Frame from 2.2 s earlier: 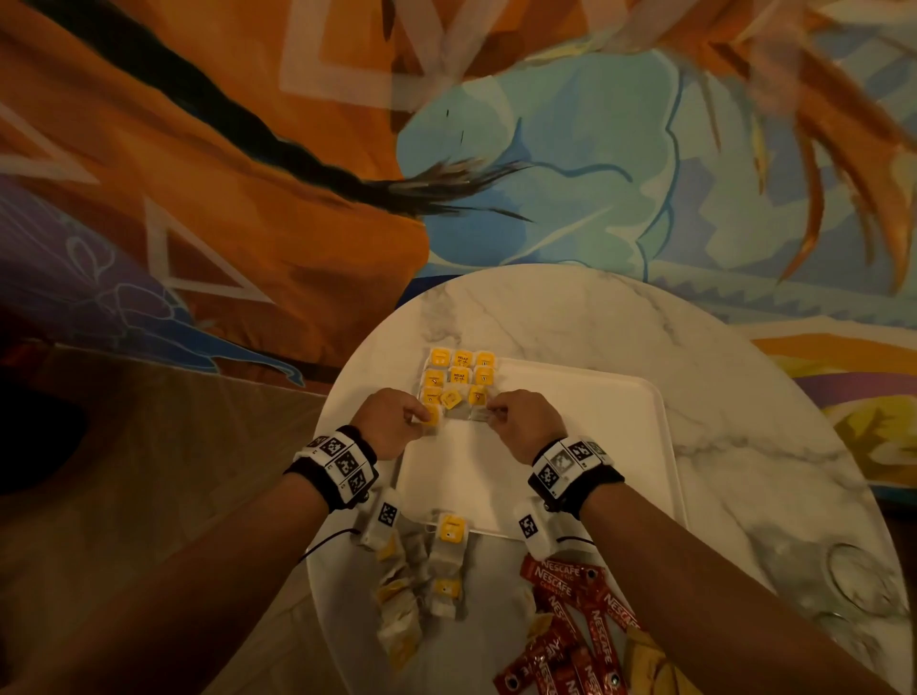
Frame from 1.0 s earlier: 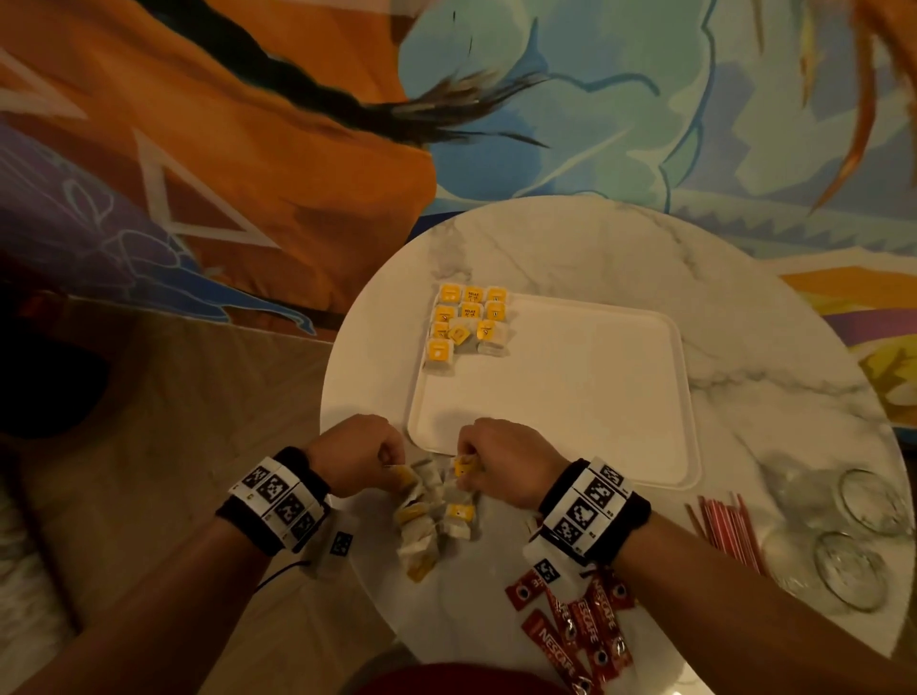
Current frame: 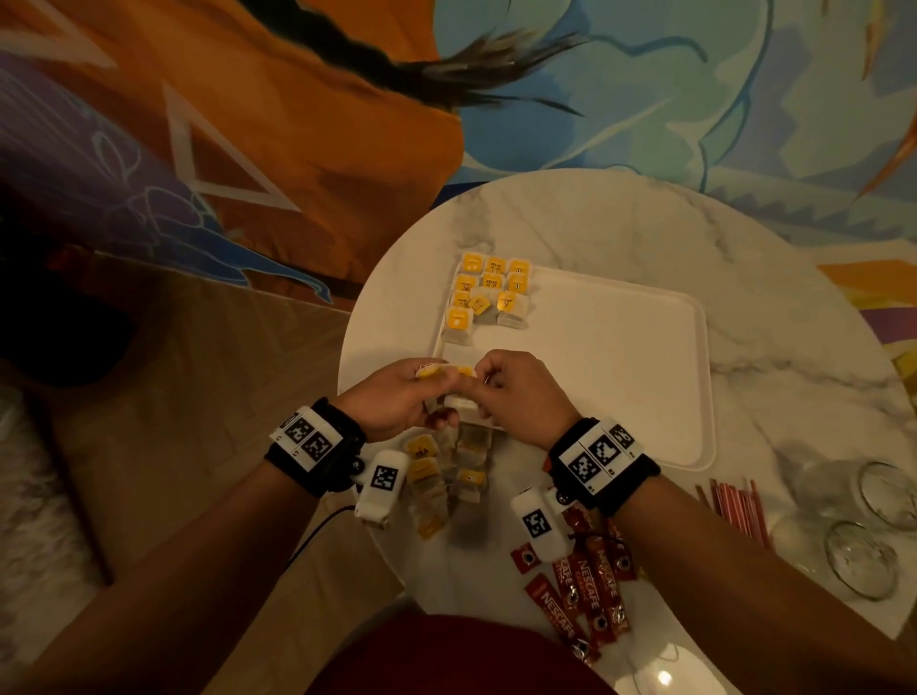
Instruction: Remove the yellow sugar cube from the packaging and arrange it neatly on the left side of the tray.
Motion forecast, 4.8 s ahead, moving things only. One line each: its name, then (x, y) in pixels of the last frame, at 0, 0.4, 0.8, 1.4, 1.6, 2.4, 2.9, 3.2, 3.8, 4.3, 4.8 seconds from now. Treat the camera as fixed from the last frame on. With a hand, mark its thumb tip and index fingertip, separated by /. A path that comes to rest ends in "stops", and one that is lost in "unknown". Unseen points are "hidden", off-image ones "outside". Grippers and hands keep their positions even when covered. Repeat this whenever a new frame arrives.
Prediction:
yellow-labelled sugar cube: hidden hidden hidden hidden hidden (495, 362) (480, 359) (487, 357) (488, 314) stops
yellow-labelled sugar cube: hidden hidden hidden hidden hidden hidden hidden hidden (442, 341) (445, 342) (461, 351)
left hand: (458, 367)/(478, 382) (456, 406)/(458, 399) (430, 425)/(433, 416) (447, 443)/(419, 453) (434, 442)/(425, 445) (475, 366)/(481, 395) (479, 371)/(487, 377) (481, 370)/(483, 374) (447, 355)/(448, 357) (448, 356)/(453, 351) (462, 363)/(462, 353)
right hand: (448, 375)/(478, 392) (462, 377)/(457, 393) (462, 455)/(469, 437) (470, 464)/(472, 447) (472, 460)/(470, 455) (500, 372)/(507, 372) (499, 366)/(495, 372) (494, 362)/(495, 372) (492, 322)/(497, 326) (485, 321)/(497, 324) (476, 363)/(467, 357)

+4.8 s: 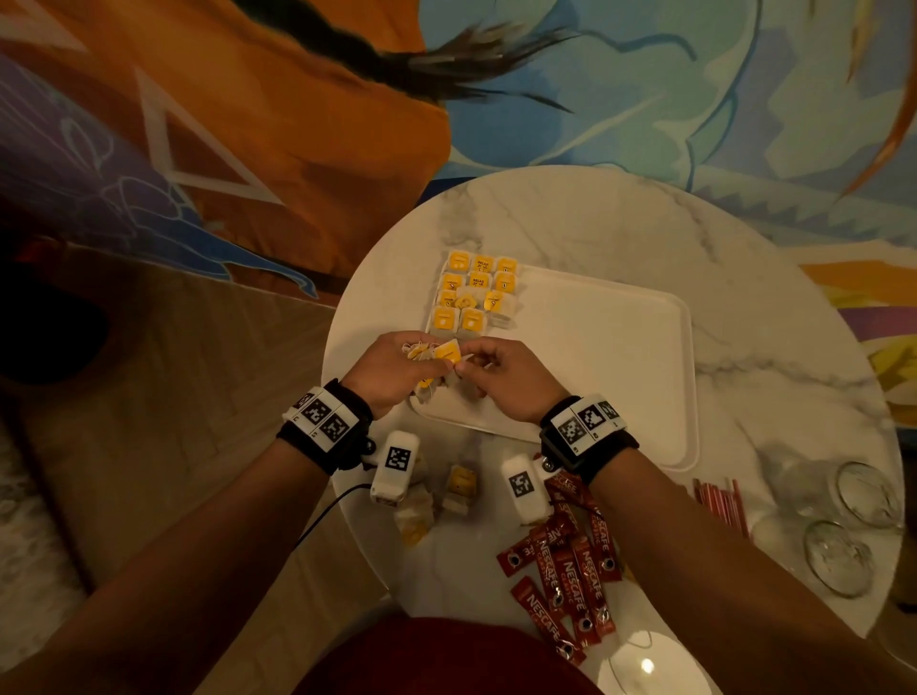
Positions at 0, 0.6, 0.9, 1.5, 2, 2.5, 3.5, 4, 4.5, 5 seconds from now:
yellow-labelled sugar cube: (447, 353) (498, 321) stops
yellow-labelled sugar cube: hidden (431, 369) (435, 364) (439, 371) (460, 336) (441, 336) stops
yellow-labelled sugar cube: hidden hidden hidden hidden (406, 357) (402, 353) (436, 359) (442, 363) (466, 361) (468, 340)
yellow-labelled sugar cube: hidden hidden (417, 345) hidden hidden (373, 342) (398, 342) (403, 347) stops
left hand: (448, 365)/(448, 355) (442, 365)/(452, 342) (450, 366)/(457, 341) (442, 329)/(459, 351) (405, 335)/(411, 334) (398, 353)/(404, 333) (426, 335)/(440, 342) (436, 360)/(439, 348) (444, 363)/(444, 350) (419, 379)/(432, 341)
right hand: (462, 365)/(453, 358) (498, 327)/(504, 336) (486, 333)/(492, 338) (450, 382)/(455, 378) (465, 345)/(467, 360) (433, 342)/(445, 368) (450, 357)/(453, 358) (463, 369)/(453, 371) (463, 367)/(471, 369) (465, 345)/(477, 350)

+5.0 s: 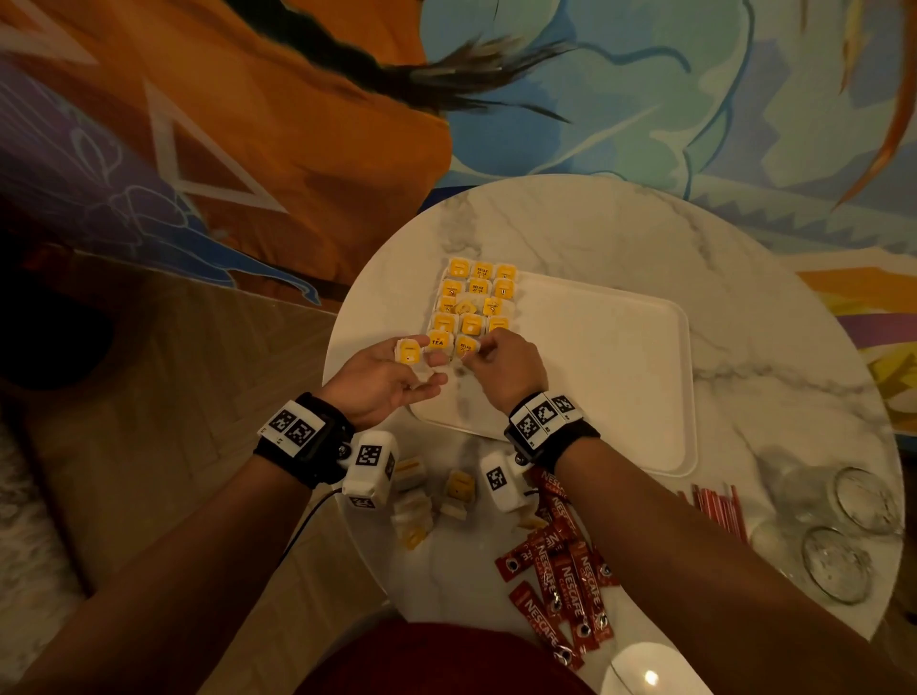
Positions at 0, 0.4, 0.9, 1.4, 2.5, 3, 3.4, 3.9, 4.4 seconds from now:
yellow-labelled sugar cube: hidden hidden (457, 358) (495, 353) stops
yellow-labelled sugar cube: (408, 351) (418, 347) (427, 373) (426, 370) (437, 367) stops
left hand: (418, 384)/(431, 347) (435, 378)/(453, 362) (437, 374)/(456, 374) (434, 382)/(443, 372) (433, 374)/(434, 378) (427, 377)/(418, 375) (438, 391)/(416, 389) (423, 528)/(426, 465) (433, 557)/(435, 485)
right hand: (464, 350)/(477, 355) (451, 338)/(447, 350) (464, 350)/(476, 371) (498, 357)/(509, 368) (449, 377)/(450, 396) (465, 397)/(459, 405) (448, 462)/(449, 455) (443, 507)/(453, 493) (452, 498)/(458, 493)

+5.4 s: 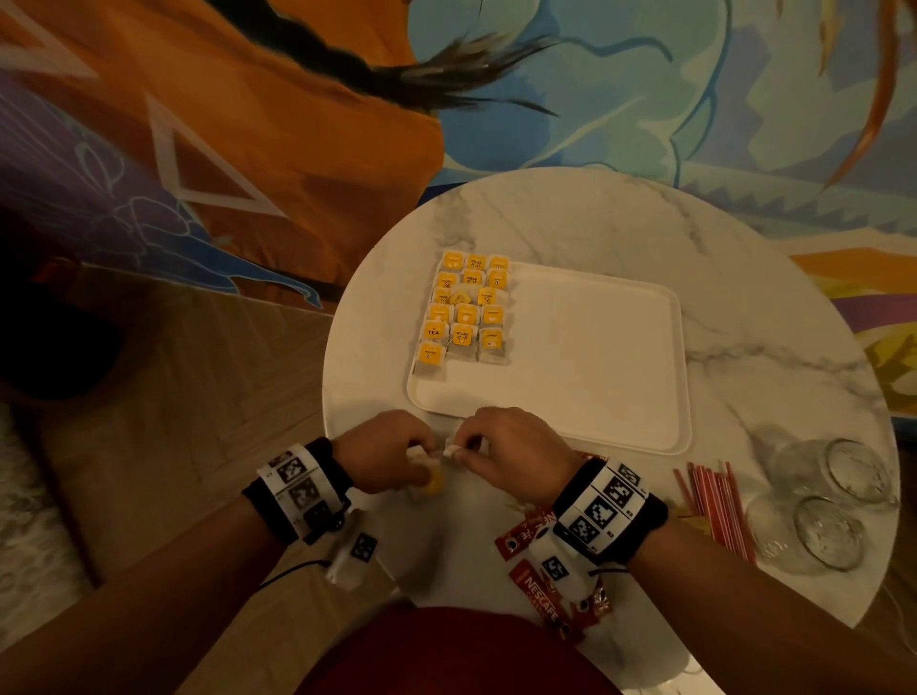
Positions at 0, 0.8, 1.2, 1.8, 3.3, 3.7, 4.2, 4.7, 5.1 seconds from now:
yellow-labelled sugar cube: (453, 447) (455, 393) (453, 380) (460, 351) stops
yellow-labelled sugar cube: hidden hidden hidden hidden (448, 379) (456, 374) (453, 377) (456, 393) (489, 360)
left hand: (435, 476)/(428, 469) (444, 381)/(461, 387) (453, 389)/(460, 390) (431, 356)/(439, 363) (442, 396)/(452, 372) (442, 381)/(447, 381) (447, 376)/(455, 379) (450, 376)/(450, 381) (437, 403)/(447, 373)
right hand: (449, 450)/(453, 452) (460, 416)/(454, 410) (475, 377)/(468, 374) (463, 351)/(470, 352) (463, 363)/(467, 369) (472, 360)/(473, 359) (462, 370)/(460, 382) (461, 388)/(456, 391) (493, 360)/(497, 363)

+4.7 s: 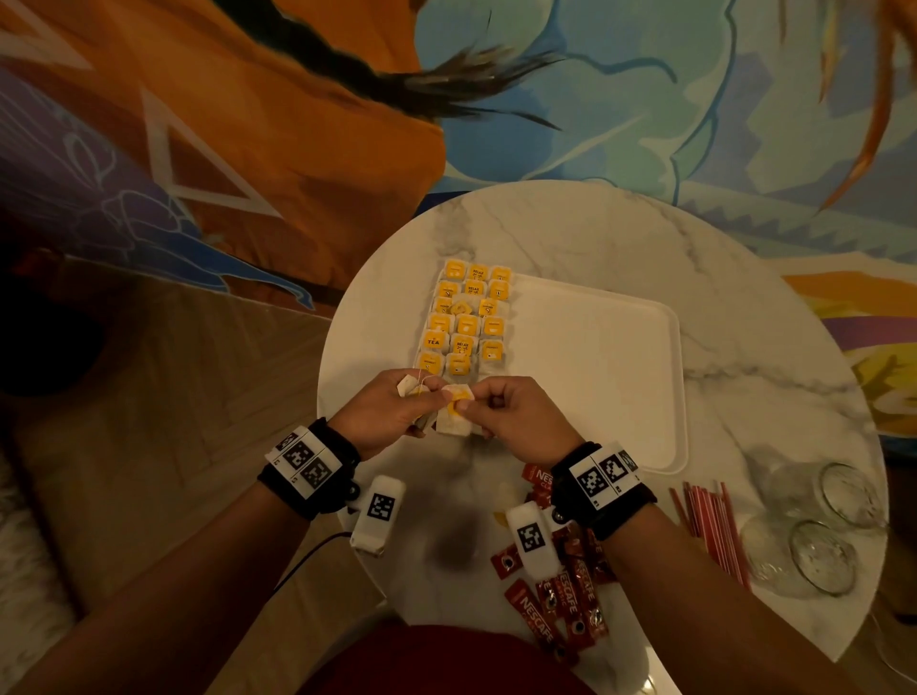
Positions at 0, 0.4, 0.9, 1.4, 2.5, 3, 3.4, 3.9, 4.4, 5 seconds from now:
yellow-labelled sugar cube: (456, 408) (489, 374) (480, 373) stops
yellow-labelled sugar cube: hidden (427, 401) (431, 406) (444, 402) (483, 394) hidden hidden hidden (484, 396) (484, 396)
white wrapped sugar cube: (408, 385) (405, 388) (407, 397) (417, 395) (417, 397) (432, 398) (449, 395) (460, 409) (476, 363) (454, 394)
yellow-labelled sugar cube: hidden hidden hidden hidden hidden hidden (428, 422) (425, 413) (422, 405) (416, 401)
left hand: (450, 390)/(450, 395) (436, 417)/(446, 387) (436, 415)/(445, 395) (449, 414)/(452, 397) (426, 425)/(442, 392) (444, 427)/(460, 409) (443, 385)/(458, 408) (448, 414)/(454, 414) (421, 409)/(441, 388) (419, 399)/(431, 384)
right hand: (461, 403)/(456, 406) (492, 374)/(496, 377) (473, 374)/(478, 382) (451, 410)/(448, 401) (490, 399)/(499, 399) (445, 386)/(444, 379) (453, 387)/(449, 384) (464, 387)/(452, 397) (480, 366)/(483, 368) (459, 390)/(461, 383)

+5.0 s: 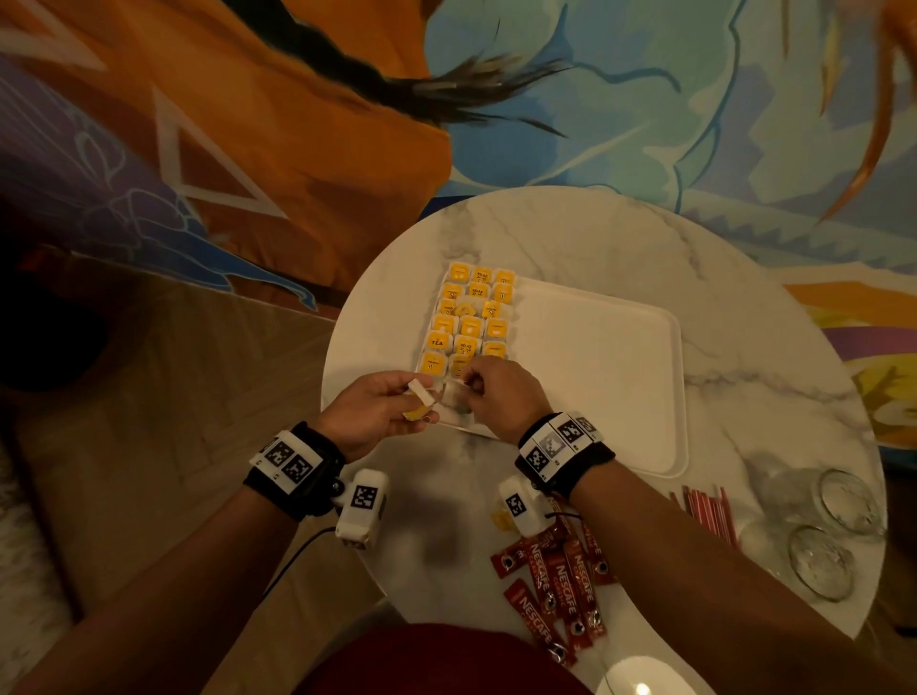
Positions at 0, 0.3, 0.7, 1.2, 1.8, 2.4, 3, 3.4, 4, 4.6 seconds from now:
yellow-labelled sugar cube: (420, 400) (420, 411) (446, 399) (449, 393) (433, 386) stops
yellow-labelled sugar cube: (502, 517) (502, 517) (502, 517) (502, 517) (502, 517) (502, 517) (502, 517) (517, 504) (551, 500) (540, 444)
left hand: (423, 399)/(434, 384) (429, 395)/(438, 394) (434, 392)/(432, 390) (451, 409)/(454, 403) (430, 390)/(422, 397) (426, 384)/(414, 379) (507, 472)/(506, 435) (519, 528)/(534, 484) (541, 485)/(535, 479) (535, 447)/(521, 460)
right hand: (462, 390)/(464, 384) (455, 375)/(460, 377) (436, 408)/(448, 413) (453, 388)/(455, 387) (494, 381)/(491, 383) (502, 385)/(499, 388) (547, 451)/(548, 427) (566, 508)/(565, 471) (549, 509)/(550, 493) (542, 436)/(548, 440)

